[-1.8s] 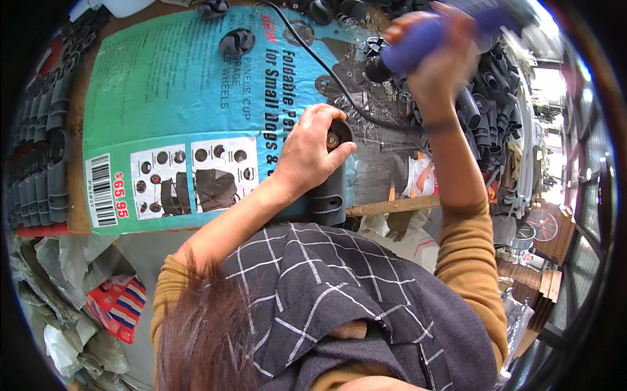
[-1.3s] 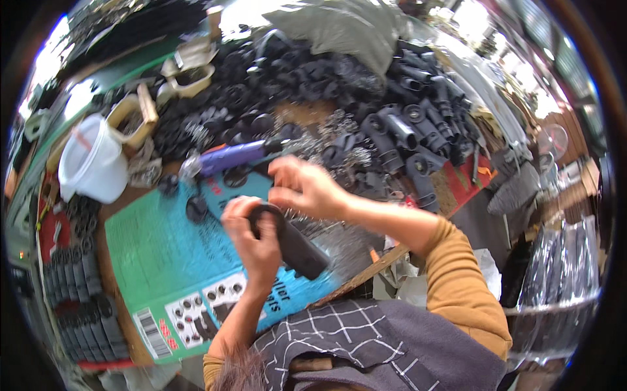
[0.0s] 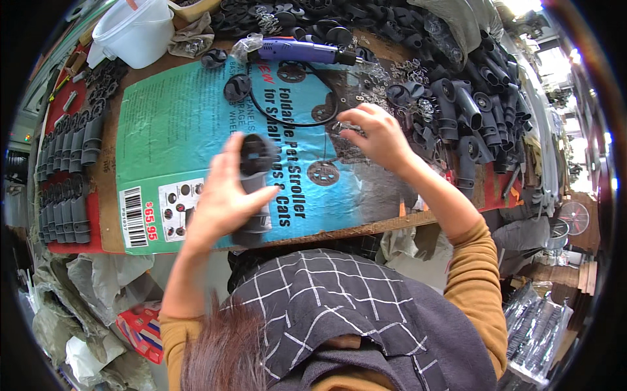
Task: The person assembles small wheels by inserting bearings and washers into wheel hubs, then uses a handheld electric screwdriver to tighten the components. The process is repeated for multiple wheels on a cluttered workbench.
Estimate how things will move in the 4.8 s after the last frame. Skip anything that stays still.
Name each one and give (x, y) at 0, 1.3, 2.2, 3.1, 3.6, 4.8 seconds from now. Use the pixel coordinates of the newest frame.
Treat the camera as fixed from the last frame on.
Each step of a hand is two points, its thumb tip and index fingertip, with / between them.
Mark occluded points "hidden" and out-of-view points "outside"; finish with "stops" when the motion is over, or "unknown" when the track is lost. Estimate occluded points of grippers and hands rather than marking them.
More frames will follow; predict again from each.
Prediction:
gray tubular hub housing: (253, 191) (331, 183) (333, 185) (331, 189) (332, 193) (364, 169)
black round hub cap: hidden hidden (340, 127) (330, 150) (327, 154) (329, 167)
metal coil spring: (340, 126) (329, 159) hidden hidden hidden hidden
left hand: (267, 193)/(231, 134) (338, 189)/(309, 141) (332, 127)/(323, 116) (331, 176)/(309, 136) (322, 171)/(310, 147) (330, 186)/(321, 133)
right hand: (346, 132)/(346, 121) (374, 59)/(377, 46) (353, 139)/(369, 107) (340, 158)/(334, 136) (333, 168)/(327, 147) (347, 171)/(350, 157)

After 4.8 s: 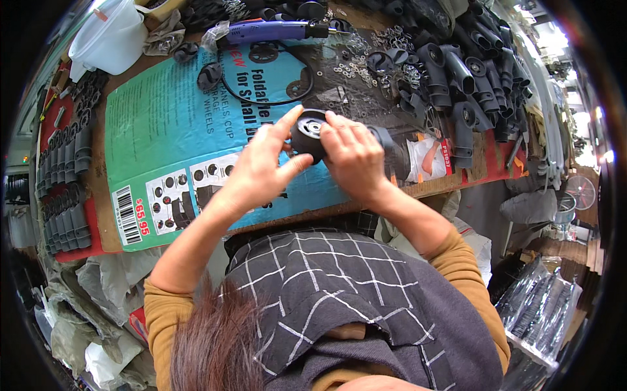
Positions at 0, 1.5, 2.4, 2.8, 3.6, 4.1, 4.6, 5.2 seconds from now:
purple electric screwdriver: (266, 31) (266, 31) (266, 31) (266, 31) (285, 15) (441, 83) (435, 100) (431, 111)
gray tubular hub housing: (343, 142) (310, 177) (319, 167) (319, 167) (320, 170) stops
small metal screw: hidden hidden hidden (344, 102) (335, 139) stops
left hand: (309, 163)/(295, 109) (321, 152)/(302, 118) (333, 145)/(313, 119) (332, 143)/(319, 117) (334, 144)/(325, 139) stops
right hand: (328, 146)/(328, 131) (310, 143)/(315, 140) (367, 66)/(370, 63) (348, 103)/(354, 100) (299, 41)/(301, 4) (474, 86)/(429, 46) (509, 131)/(435, 49) (513, 163)/(437, 54)

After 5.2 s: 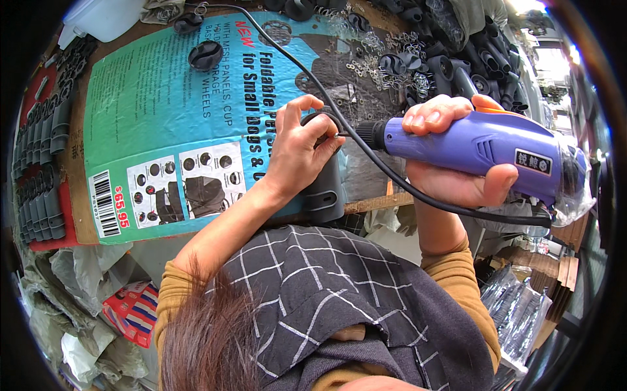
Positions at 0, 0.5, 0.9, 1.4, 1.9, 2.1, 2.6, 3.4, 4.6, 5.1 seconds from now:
purple electric screwdriver: (472, 147) (467, 158) (449, 154) (439, 154) (433, 150) (432, 148) (422, 143) (344, 5) (311, 26) (311, 26)
gray tubular hub housing: (324, 174) (323, 176) (322, 175) (323, 174) (322, 174) (322, 175) (322, 176) (323, 169) (54, 210) (54, 210)
gray tubular hub housing: (61, 124) (61, 124) (61, 124) (61, 124) (61, 124) (61, 124) (61, 124) (61, 124) (62, 122) (100, 116)
small metal screw: (339, 135) (329, 136) (328, 136) (326, 136) (325, 136) (325, 136) (325, 136) hidden hidden hidden
left hand: (339, 142)/(331, 136) (339, 143)/(332, 131) (335, 142)/(329, 125) (334, 144)/(329, 120) (335, 141)/(329, 110) (330, 145)/(329, 107) (332, 145)/(328, 108) (334, 134)/(325, 109) (73, 138)/(57, 141) (108, 115)/(91, 108)
right hand: (525, 203)/(482, 89) (510, 225)/(471, 92) (497, 225)/(447, 81) (484, 234)/(439, 81) (473, 241)/(437, 81) (468, 240)/(442, 80) (475, 220)/(415, 79) (339, 5)/(345, 3) (464, 56)/(456, 50) (399, 107)/(394, 99)

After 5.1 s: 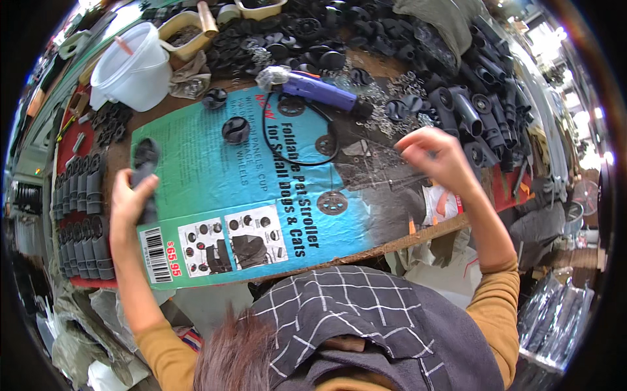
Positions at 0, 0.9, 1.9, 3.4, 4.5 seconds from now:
gray tubular hub housing: (146, 179) (341, 207) (340, 211) (341, 208) (345, 238)
black round hub cap: hidden hidden hidden (353, 162) (350, 206)
metal coil spring: hidden (371, 101) (335, 178) stops
left hand: (154, 179)/(136, 171) (346, 204)/(313, 159) (286, 152)/(281, 145) (343, 204)/(316, 159) (357, 216)/(331, 202)
right hand: (404, 155)/(399, 147) (370, 101)/(375, 96) (381, 61)/(390, 57) (364, 174)/(362, 150) (352, 225)/(351, 203)

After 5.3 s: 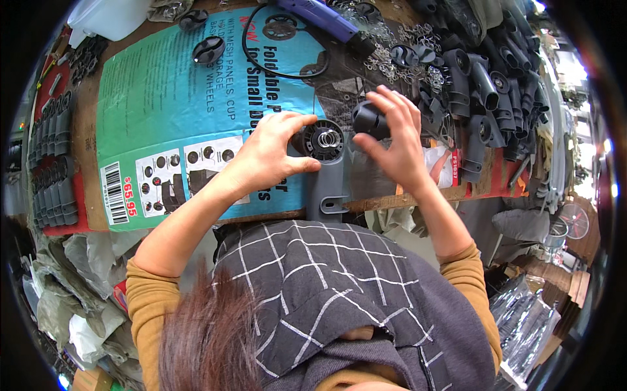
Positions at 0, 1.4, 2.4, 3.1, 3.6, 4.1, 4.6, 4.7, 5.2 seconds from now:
gray tubular hub housing: (326, 174) (324, 179) (324, 188) (332, 189) (357, 139) (338, 160) (333, 167) stops
black round hub cap: (372, 119) (343, 134) (331, 147) (339, 176) (325, 127) (323, 131) (324, 134) stops
left hand: (315, 168)/(312, 119) (315, 169)/(315, 118) (324, 164)/(307, 138) (345, 189)/(331, 146) (319, 147)/(319, 90) (343, 140)/(327, 100) (343, 143)/(333, 108) (342, 143)/(334, 109) (347, 142)/(338, 107)
right hand: (358, 134)/(369, 97) (354, 146)/(350, 119) (334, 165)/(332, 138) (335, 211)/(331, 153) (341, 135)/(347, 120) (340, 119)/(339, 106) (347, 116)/(344, 112) (367, 97)/(371, 93) (353, 115)/(358, 113)

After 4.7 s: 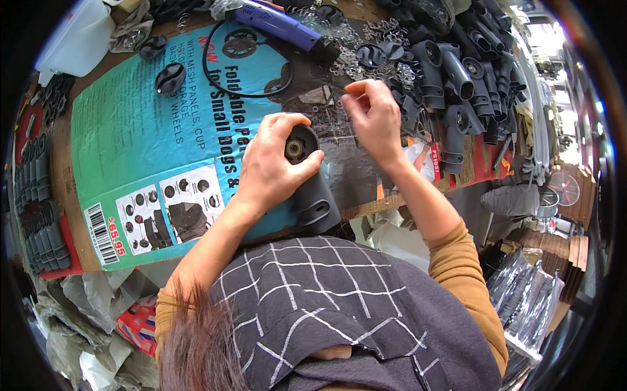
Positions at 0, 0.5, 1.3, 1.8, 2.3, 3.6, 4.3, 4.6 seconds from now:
purple electric screwdriver: (277, 24) (277, 24) (277, 24) (277, 24) (277, 24) (287, 4) (465, 105) (457, 112)
small metal screw: hidden hidden hidden hidden (372, 39) (318, 142) (319, 138) (318, 137)
small metal washer: hidden (318, 125) (297, 148) (294, 148) (295, 151) hidden hidden hidden
left hand: (316, 156)/(303, 122) (321, 156)/(306, 121) (321, 156)/(304, 123) (318, 153)/(301, 124) (315, 156)/(302, 128) (320, 148)/(309, 144) stops
right hand: (337, 105)/(340, 100) (323, 126)/(328, 123) (370, 74)/(369, 63) (383, 59)/(383, 57) (369, 41)/(371, 39) (290, 28)/(305, 0) (525, 135)/(463, 52) (522, 148)/(454, 53)

